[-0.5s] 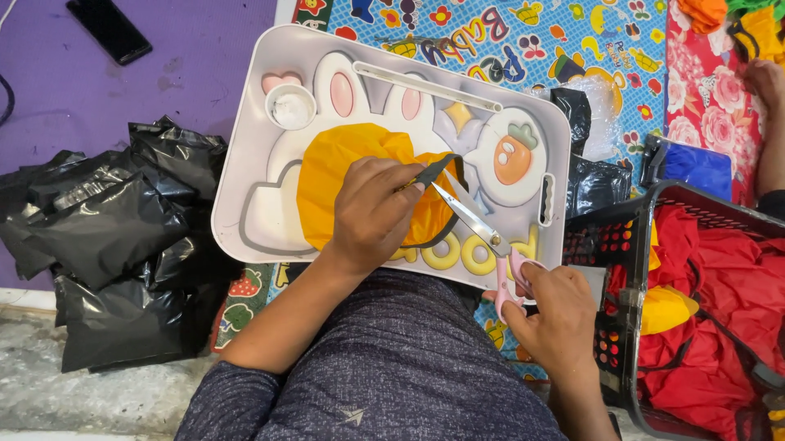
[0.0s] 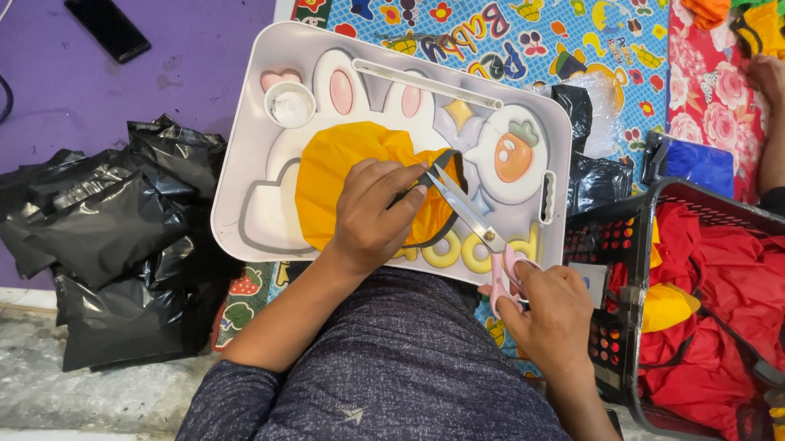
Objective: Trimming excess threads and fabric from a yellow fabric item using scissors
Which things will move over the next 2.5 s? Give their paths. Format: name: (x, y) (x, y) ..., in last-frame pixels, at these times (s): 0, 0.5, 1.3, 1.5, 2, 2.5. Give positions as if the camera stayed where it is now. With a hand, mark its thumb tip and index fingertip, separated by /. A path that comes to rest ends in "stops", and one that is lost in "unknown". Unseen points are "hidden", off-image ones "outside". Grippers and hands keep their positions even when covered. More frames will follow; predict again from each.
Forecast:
pink-handled scissors: (491, 238) (502, 245) (483, 245) (484, 242) (513, 239) (483, 243)
left hand: (422, 190)/(419, 192) (412, 182)/(410, 195) (415, 183)/(418, 174) (415, 183)/(418, 172) (413, 187)/(408, 176) (417, 185)/(413, 170)
right hand: (505, 289)/(512, 266) (494, 299)/(520, 273) (490, 301)/(504, 275) (490, 290)/(506, 271) (493, 288)/(515, 276) (497, 289)/(505, 274)

